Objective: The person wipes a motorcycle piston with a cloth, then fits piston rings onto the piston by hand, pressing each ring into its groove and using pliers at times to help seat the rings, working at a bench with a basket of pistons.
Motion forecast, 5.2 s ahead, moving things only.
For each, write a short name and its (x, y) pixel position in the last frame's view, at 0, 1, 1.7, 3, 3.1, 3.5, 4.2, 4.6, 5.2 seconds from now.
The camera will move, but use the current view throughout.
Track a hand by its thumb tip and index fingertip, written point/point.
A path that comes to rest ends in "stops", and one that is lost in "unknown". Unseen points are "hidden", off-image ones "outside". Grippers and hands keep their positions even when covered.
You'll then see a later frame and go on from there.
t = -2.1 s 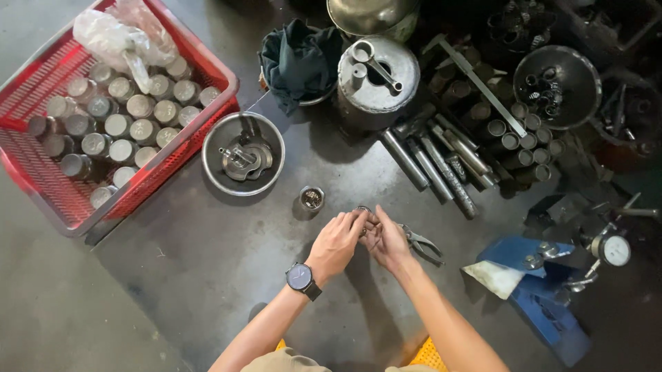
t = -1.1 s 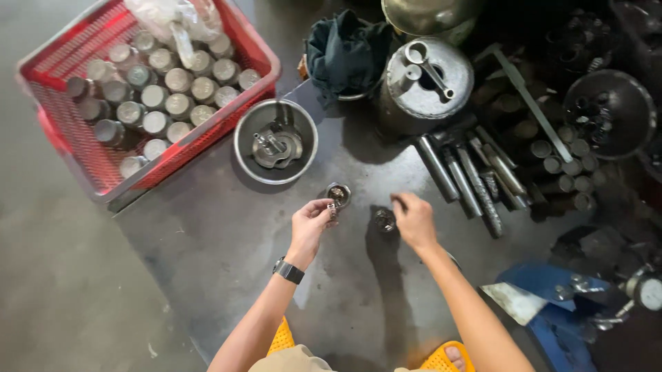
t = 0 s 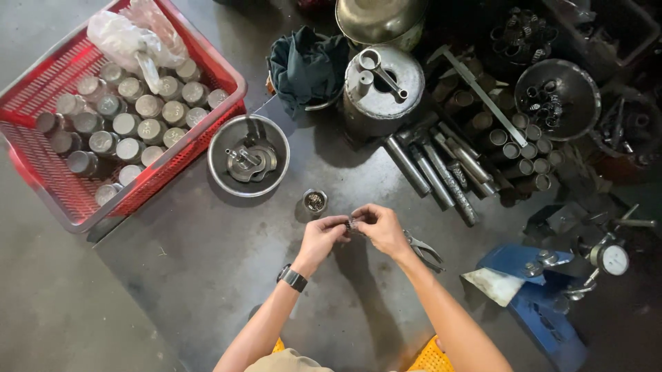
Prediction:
small metal needle bearing cage: (352, 223) (348, 223) (356, 228) (343, 224) (344, 225) (336, 226) (352, 225) (339, 223) (343, 222)
metal pliers: (422, 249) (406, 225) (380, 232) (411, 226) (412, 227) (415, 234) stops
right hand: (355, 224)/(353, 217) (398, 230)/(399, 237) (386, 238)/(389, 227) (416, 233)/(417, 221) (402, 231)/(406, 214) (363, 219)/(364, 216) (355, 220)/(356, 214) (361, 222)/(364, 218) (363, 221)/(365, 217)

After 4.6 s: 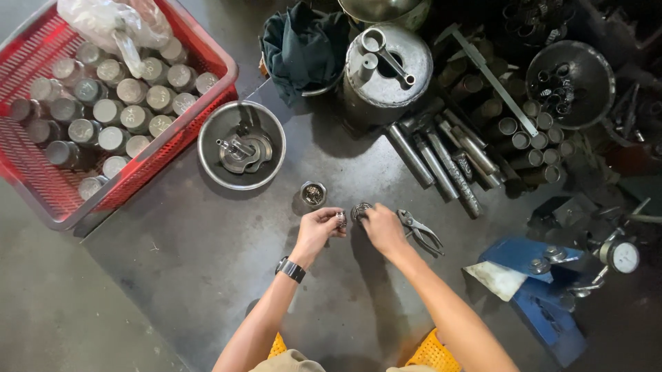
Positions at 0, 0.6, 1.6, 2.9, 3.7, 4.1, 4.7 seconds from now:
small metal needle bearing cage: (340, 219) (345, 219) (349, 217) (355, 221) (337, 218) (341, 216) (344, 218)
metal pliers: (418, 230) (418, 230) (412, 238) (378, 224) (421, 236) stops
right hand: (363, 219)/(366, 214) (365, 217)/(368, 213) (400, 244)/(394, 236) (381, 236)/(390, 231) (369, 215)/(371, 210) (363, 218)/(367, 209) (357, 212)/(356, 208)

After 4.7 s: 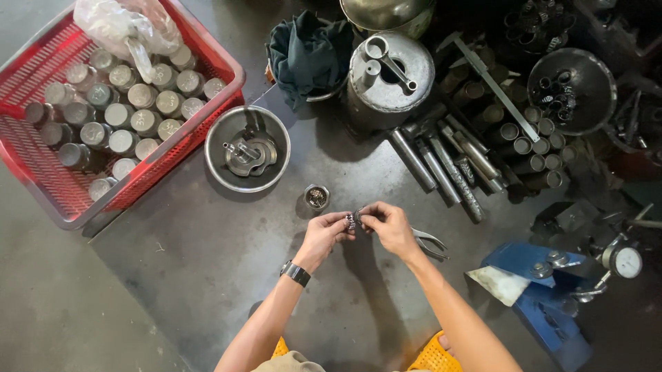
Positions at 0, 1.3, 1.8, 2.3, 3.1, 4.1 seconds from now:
metal pliers: (425, 241) (425, 241) (425, 241) (430, 231) (388, 228) (415, 221)
left hand: (345, 219)/(351, 215) (345, 220)/(351, 216) (357, 226)/(362, 222) (352, 217)/(358, 214) (355, 217)/(359, 215) (349, 219)/(352, 216)
right hand: (364, 215)/(363, 212) (371, 219)/(373, 215) (373, 226)/(378, 219) (423, 233)/(423, 230) (393, 229)/(395, 213) (419, 230)/(421, 217)

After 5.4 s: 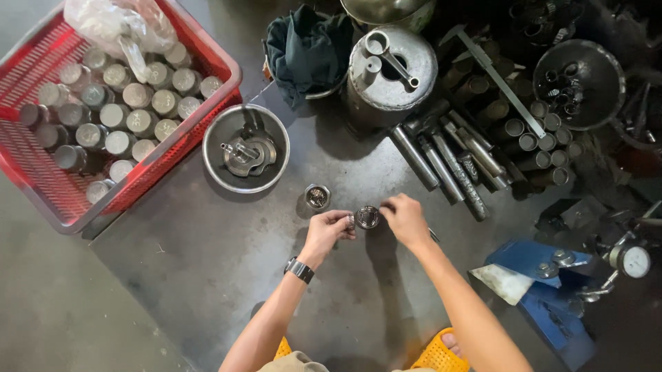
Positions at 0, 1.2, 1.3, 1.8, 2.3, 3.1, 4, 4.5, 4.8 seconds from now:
metal pliers: (431, 235) (431, 235) (431, 235) (415, 233) (393, 224) (389, 226) (383, 228) (401, 216) (409, 211)
right hand: (376, 211)/(378, 206) (365, 216)/(364, 213) (368, 218)/(369, 214) (414, 238)/(417, 236) (392, 223)/(401, 217) (390, 229)/(399, 224) (383, 234)/(392, 228) (402, 227)/(404, 216) (414, 226)/(417, 208)

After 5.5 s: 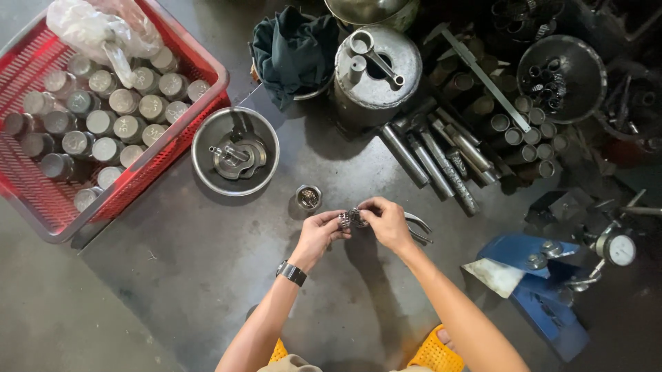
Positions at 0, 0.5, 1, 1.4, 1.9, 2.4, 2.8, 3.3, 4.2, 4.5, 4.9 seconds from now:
metal pliers: (415, 225) (415, 225) (415, 225) (415, 225) (415, 225) (401, 224) (378, 227) (373, 227) (402, 213) (408, 225) (408, 225)
right hand: (365, 211)/(366, 207) (357, 217)/(359, 213) (362, 214)/(363, 211) (362, 214)/(365, 209) (364, 218)/(366, 215) (398, 235)/(399, 229) (379, 235)/(384, 228) (381, 234)/(382, 217) (410, 229)/(411, 214) (364, 221)/(365, 217) (358, 223)/(360, 216)

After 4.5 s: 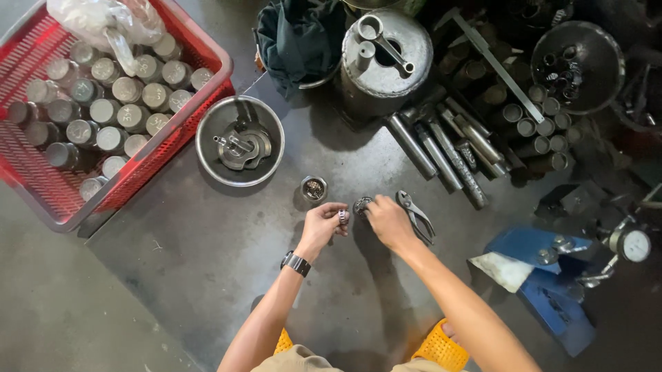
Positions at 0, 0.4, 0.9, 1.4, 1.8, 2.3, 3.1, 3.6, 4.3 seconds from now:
small metal needle bearing cage: (343, 216) (339, 216) (349, 215) (345, 217) (347, 217) (358, 218) (358, 221) stops
left hand: (344, 213)/(347, 210) (339, 214)/(343, 212) (346, 211)/(352, 209) (343, 213)/(348, 212) (341, 213)/(348, 211) (349, 217)/(356, 214) (352, 215)/(359, 214) (350, 218)/(356, 216) (350, 221)/(357, 220)
right hand: (371, 213)/(373, 209) (365, 215)/(368, 208) (360, 214)/(358, 209) (367, 213)/(367, 208) (369, 218)/(371, 210) (360, 215)/(359, 208) (372, 218)/(373, 211) (363, 222)/(363, 216) (361, 225)/(364, 222)

